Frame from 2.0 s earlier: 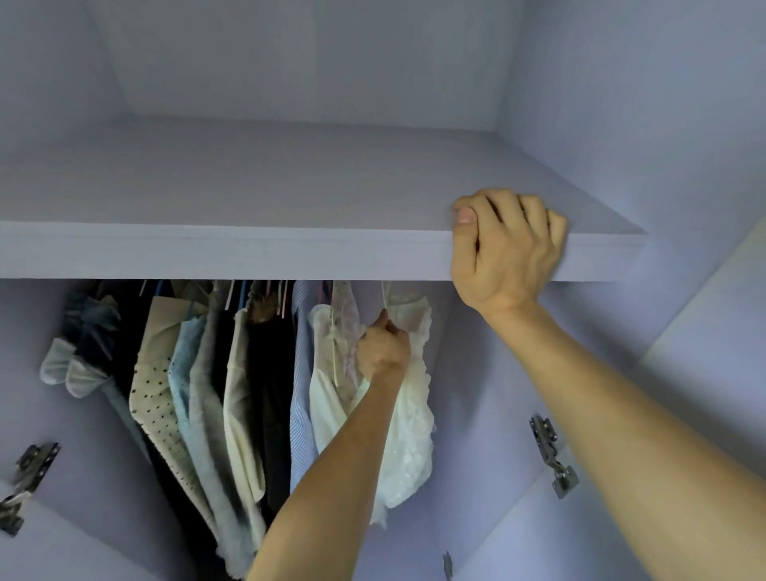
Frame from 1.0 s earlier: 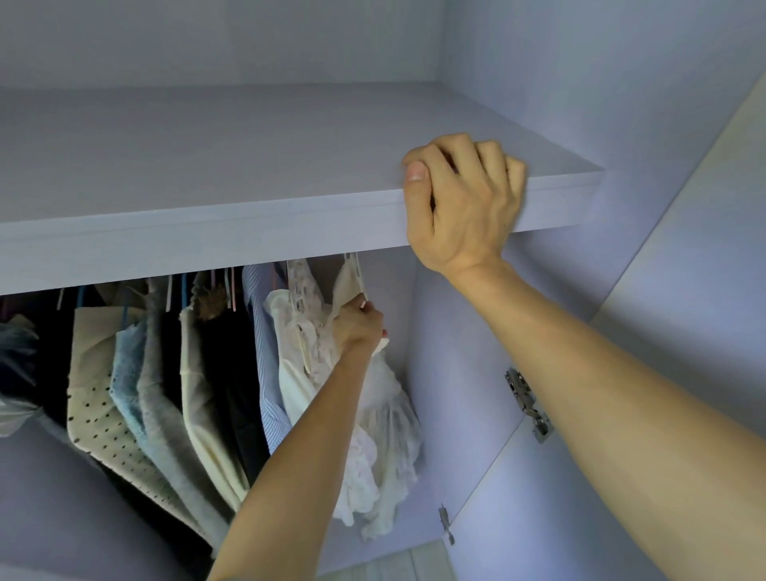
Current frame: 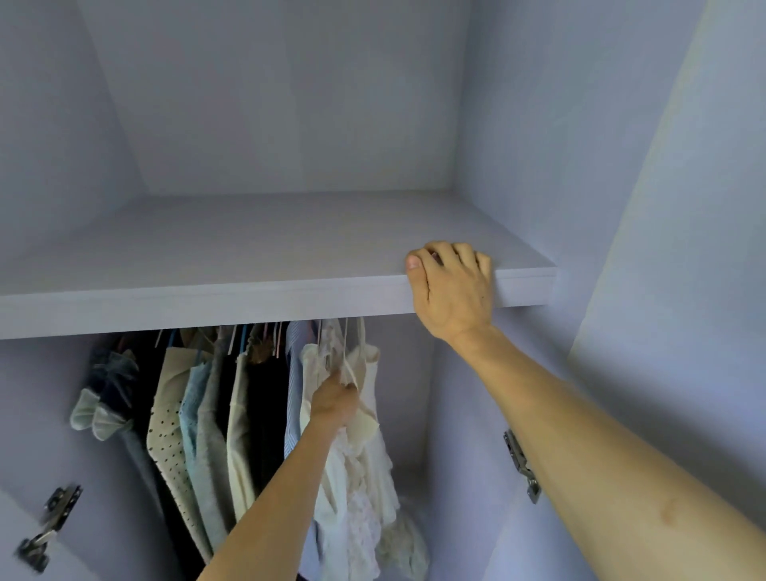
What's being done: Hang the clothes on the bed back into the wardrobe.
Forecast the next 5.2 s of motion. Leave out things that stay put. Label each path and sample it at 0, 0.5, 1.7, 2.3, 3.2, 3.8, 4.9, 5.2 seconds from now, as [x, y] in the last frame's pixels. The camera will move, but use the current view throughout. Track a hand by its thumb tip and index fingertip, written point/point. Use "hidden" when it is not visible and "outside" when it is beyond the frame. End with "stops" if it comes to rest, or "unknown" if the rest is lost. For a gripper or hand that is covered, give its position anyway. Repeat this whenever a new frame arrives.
white strappy lace top on a hanger: [369, 437] [350, 440] stops
left hand: [349, 383]/[347, 366] [243, 542]/[249, 496] unknown
right hand: [422, 259]/[419, 266] [376, 485]/[376, 443] unknown

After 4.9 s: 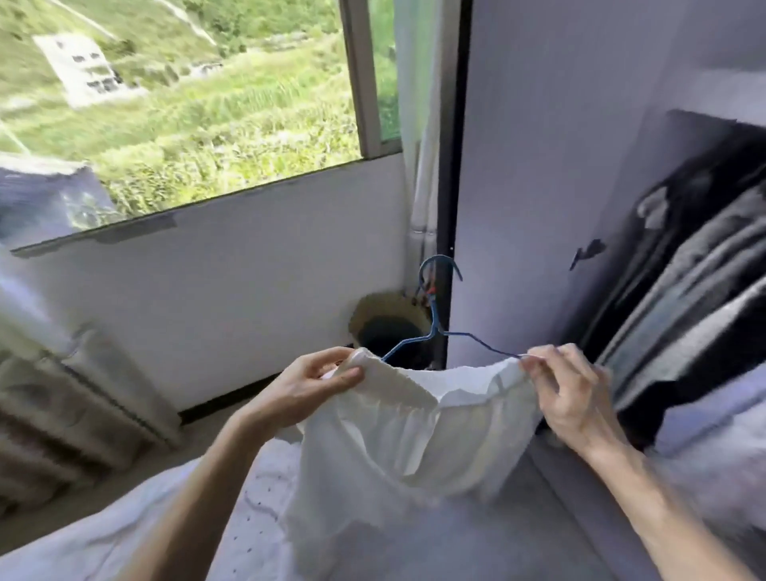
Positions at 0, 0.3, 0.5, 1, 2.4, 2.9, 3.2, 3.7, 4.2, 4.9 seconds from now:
white elastic-waist skirt on a blue hanger: [413, 437] [472, 425] [534, 444] [757, 548] outside outside outside stops
left hand: [361, 368]/[372, 365] [438, 349]/[446, 356] [519, 353]/[539, 363] outside outside outside outside [441, 386]/[448, 361] outside unknown
right hand: [530, 358]/[525, 359] [614, 385]/[610, 389] [752, 436]/[743, 431] outside outside outside outside [587, 418]/[588, 386] [219, 571]/[213, 536] outside

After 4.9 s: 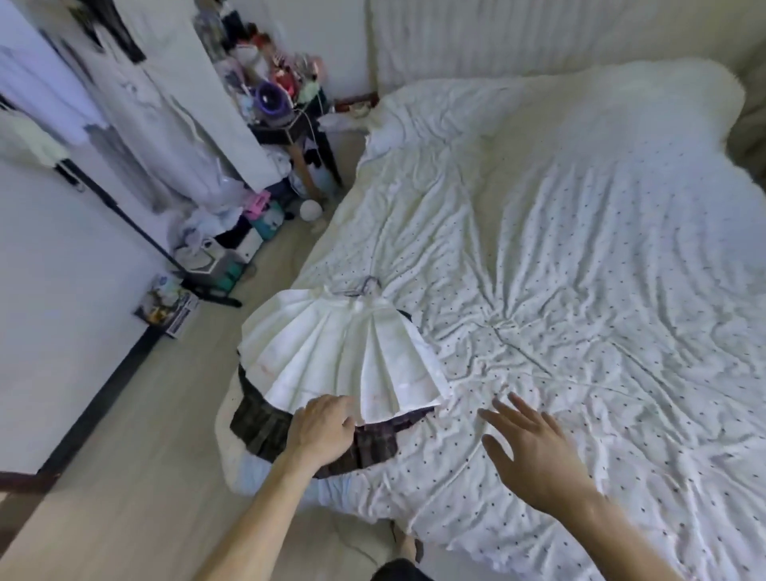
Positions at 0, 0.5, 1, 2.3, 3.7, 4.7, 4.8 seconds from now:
white pleated skirt on a hanger: [341, 353] [341, 353] [348, 364] [580, 384] hidden hidden hidden
left hand: [353, 414]/[355, 396] [302, 335]/[306, 328] [311, 299]/[309, 289] [550, 304]/[571, 303] unknown
right hand: [484, 430]/[477, 401] [380, 329]/[383, 318] [380, 308]/[392, 306] outside unknown

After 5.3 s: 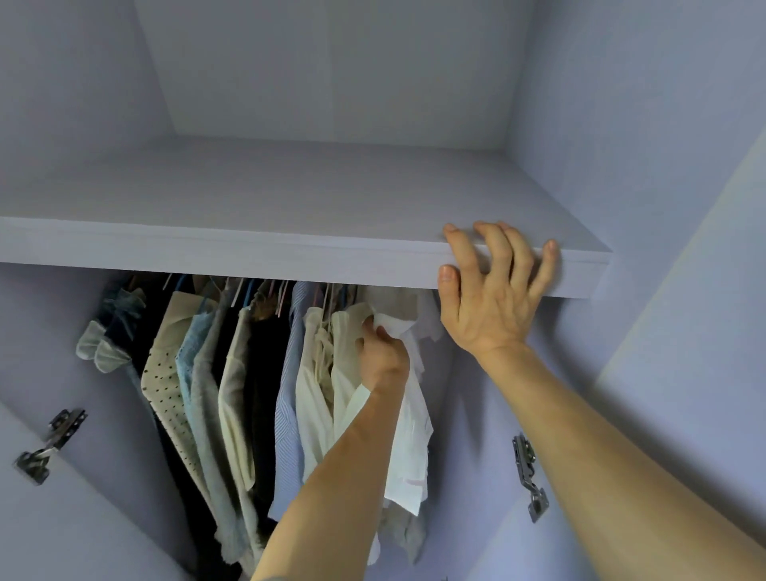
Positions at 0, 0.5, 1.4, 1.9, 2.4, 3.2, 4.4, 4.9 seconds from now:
white pleated skirt on a hanger: [405, 419] [399, 425] [378, 386] stops
left hand: [376, 328]/[368, 319] [385, 367]/[375, 338] unknown
right hand: [456, 258]/[460, 221] [457, 263]/[459, 229] outside unknown

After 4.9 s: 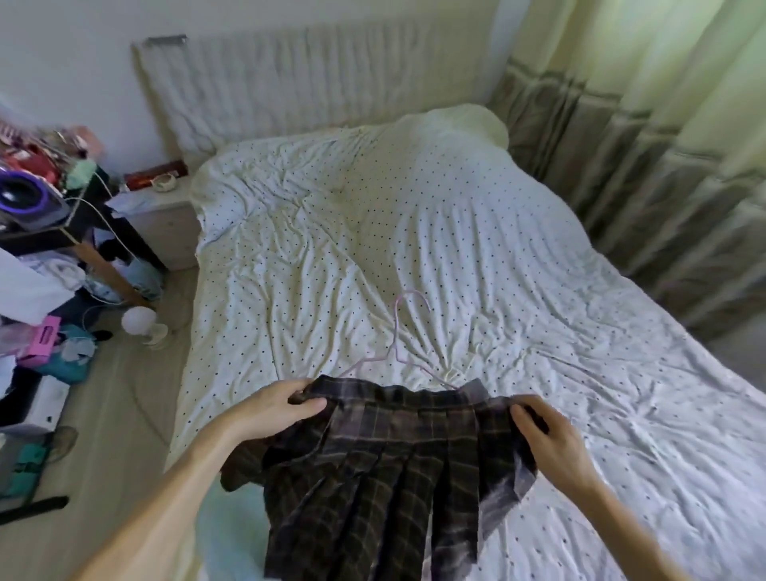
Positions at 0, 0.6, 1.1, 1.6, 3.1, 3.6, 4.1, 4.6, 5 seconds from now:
dark plaid skirt on a pink hanger: [389, 473] outside outside outside hidden hidden hidden hidden hidden
left hand: [328, 398]/[329, 390] outside unknown
right hand: [514, 412]/[505, 412] outside unknown

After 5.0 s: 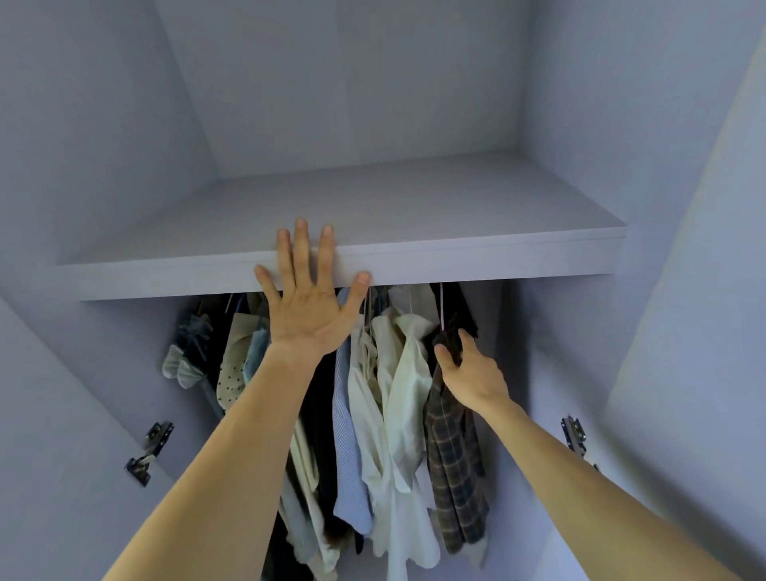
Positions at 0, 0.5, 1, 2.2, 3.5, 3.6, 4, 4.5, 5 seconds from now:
dark plaid skirt on a pink hanger: [455, 443] [437, 420] [447, 427] hidden hidden hidden hidden hidden hidden
right hand: [439, 347]/[463, 327] [400, 366]/[404, 325] [425, 361]/[429, 334] unknown

